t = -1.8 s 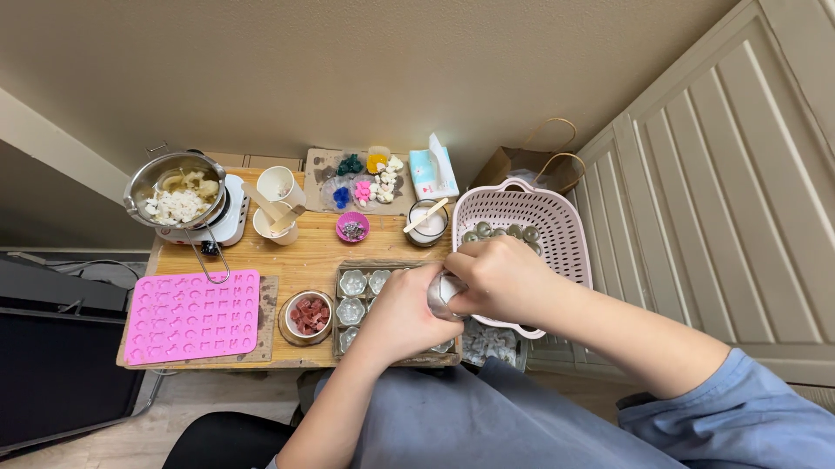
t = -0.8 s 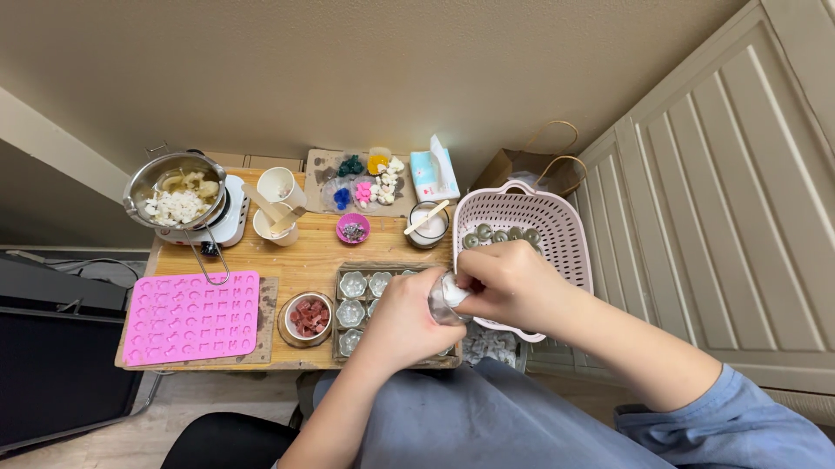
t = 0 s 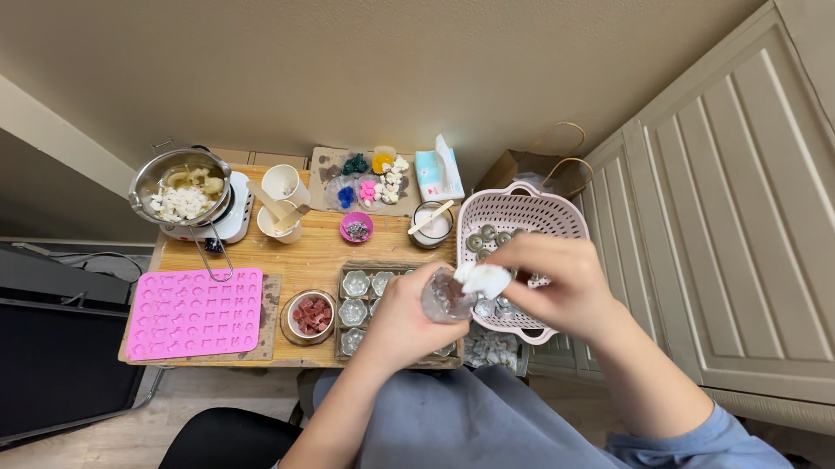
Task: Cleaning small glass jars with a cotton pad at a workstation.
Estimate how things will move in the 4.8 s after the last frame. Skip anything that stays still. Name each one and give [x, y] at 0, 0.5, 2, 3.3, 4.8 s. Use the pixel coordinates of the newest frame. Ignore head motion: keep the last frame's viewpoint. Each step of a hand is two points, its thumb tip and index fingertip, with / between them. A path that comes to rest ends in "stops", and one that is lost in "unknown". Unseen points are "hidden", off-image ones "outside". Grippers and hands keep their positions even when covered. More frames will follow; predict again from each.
small faceted glass jar: [446, 296] [452, 303] [455, 298] [462, 303] hidden
white cotton pad: [483, 279] [455, 285] [460, 275] [471, 303] [502, 292]
left hand: [469, 319]/[460, 289] [473, 317]/[460, 287] [472, 320]/[461, 291] [481, 307]/[473, 273] [443, 306]/[443, 269]
right hand: [491, 276]/[489, 260] [469, 296]/[459, 273] [481, 298]/[458, 273] [486, 306]/[481, 294] [512, 289]/[507, 295]

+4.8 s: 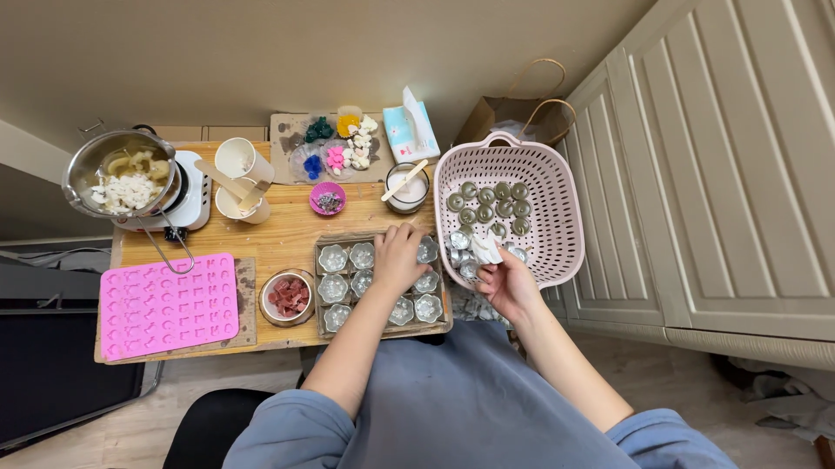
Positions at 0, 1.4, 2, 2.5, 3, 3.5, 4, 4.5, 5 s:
small faceted glass jar: [333, 287] [332, 290] [341, 283] [350, 275] [347, 285] [352, 288] [362, 295] [373, 300] [358, 290]
white cotton pad: [485, 249] [438, 243] [438, 244] [414, 253] [430, 233] [404, 255] [408, 255] [401, 260] [396, 255]
left hand: [427, 270]/[423, 232] [347, 297]/[320, 275] [345, 292]/[327, 280] [384, 283]/[353, 257] [408, 280]/[385, 250] [409, 281]/[380, 261] [408, 281]/[386, 262] [416, 305]/[402, 281] [401, 275]/[379, 257]
right hand: [495, 245]/[490, 251] [447, 237]/[443, 248] [448, 236]/[444, 247] [422, 249]/[406, 248] [436, 233]/[426, 232] [429, 270]/[407, 250] [407, 271]/[417, 256] [400, 276]/[401, 264] [399, 262]/[402, 255]

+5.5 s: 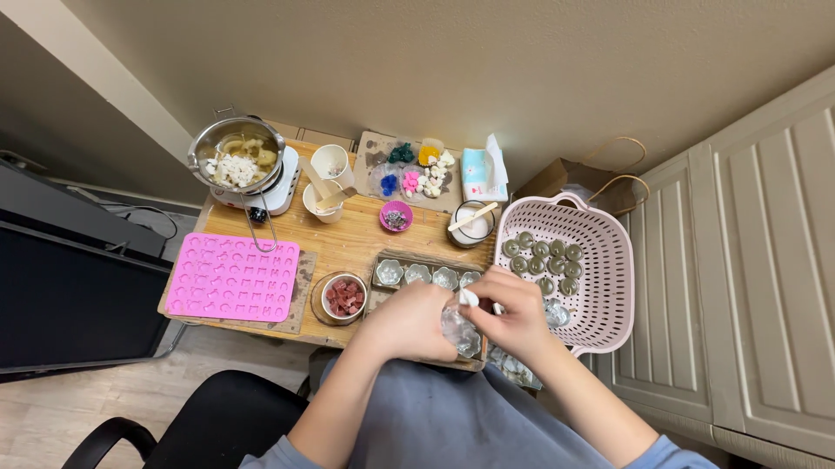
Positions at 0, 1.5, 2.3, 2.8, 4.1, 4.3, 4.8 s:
small faceted glass jar: [459, 323] [436, 276] [418, 306] [429, 279] [440, 285] [440, 286] [431, 303]
white cotton pad: [468, 298] [448, 262] [414, 283] [427, 260] [450, 257] [446, 261] [429, 267]
left hand: [445, 342]/[442, 326] [447, 279]/[432, 258] [396, 332]/[413, 313] [442, 288]/[436, 261] [452, 297]/[448, 266] [450, 301]/[449, 269] [416, 326]/[426, 309]
right hand: [464, 306]/[464, 294] [449, 266]/[456, 261] [425, 280]/[421, 263] [437, 260]/[438, 245] [454, 256]/[462, 244] [446, 273]/[457, 258] [439, 283]/[437, 265]

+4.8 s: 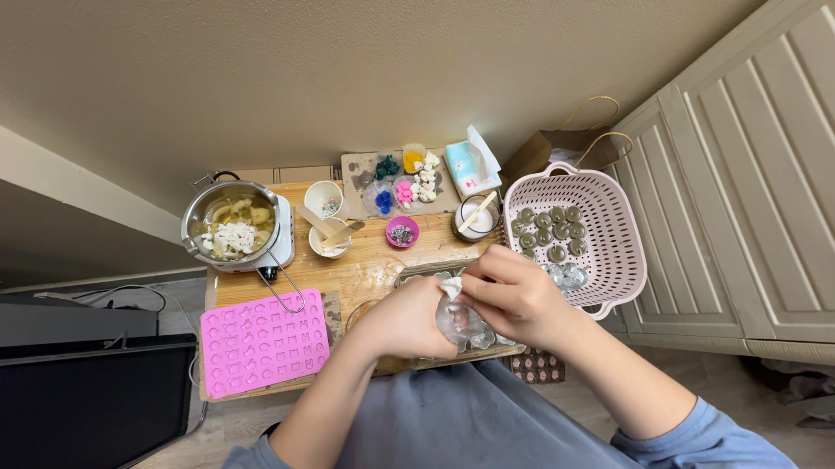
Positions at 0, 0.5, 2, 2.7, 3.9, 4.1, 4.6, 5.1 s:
small faceted glass jar: [458, 317] [465, 304] [468, 291] [474, 292] [465, 290] stops
white cotton pad: [451, 287] [480, 262] [481, 269] [491, 256] [476, 262] [487, 279] stops
left hand: [452, 345]/[455, 324] [466, 333]/[466, 304] [490, 305]/[471, 272] [481, 306]/[466, 272] [481, 299]/[468, 267] [479, 295]/[471, 266] [478, 288]/[467, 264] [476, 285]/[465, 265]
right hand: [465, 299]/[460, 283] [487, 264]/[487, 247] [489, 277]/[497, 264] [491, 267]/[500, 261] [478, 271]/[490, 266] [474, 279]/[480, 272] [469, 275]/[478, 268] [469, 272]/[480, 268]

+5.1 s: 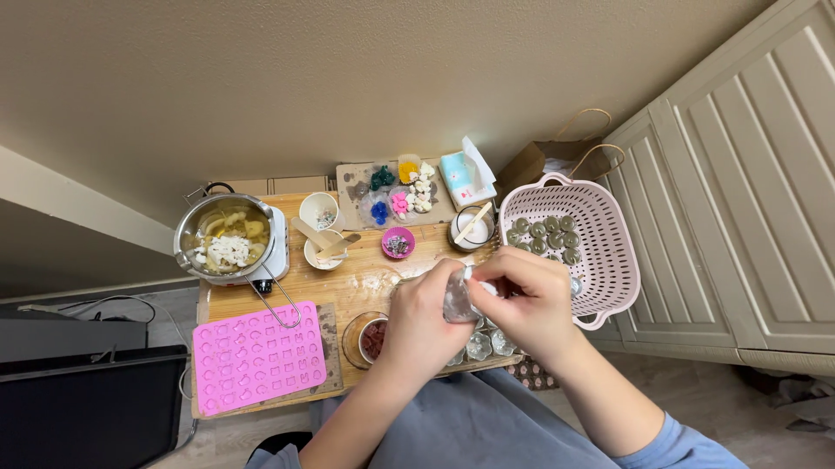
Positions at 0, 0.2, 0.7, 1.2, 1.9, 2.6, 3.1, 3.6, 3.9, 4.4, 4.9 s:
small faceted glass jar: [461, 297] [458, 297] [456, 281] [462, 302] [473, 304] [468, 308] [459, 295] [444, 286] [445, 293] [419, 315] [413, 315]
white cotton pad: [484, 285] [477, 288] [515, 258] [489, 286] [480, 293] [472, 301] [464, 290] [496, 283] [517, 262] [504, 280] [535, 329]
left hand: [474, 295]/[463, 275] [470, 295]/[462, 274] [485, 310]/[464, 270] [484, 305]/[470, 267] [487, 303]/[470, 264] [478, 306]/[472, 265] [444, 300]/[451, 261] [469, 307]/[452, 265] [473, 319]/[451, 268] [417, 332]/[421, 294] [400, 316]/[409, 301]
right hand: [467, 282]/[479, 278] [462, 284]/[472, 280] [509, 249]/[515, 248] [499, 284]/[507, 279] [475, 288]/[489, 283] [464, 292]/[464, 263] [465, 305]/[490, 296] [506, 301]/[520, 306] [529, 276]/[529, 282] [512, 294]/[507, 300] [547, 342]/[543, 343]

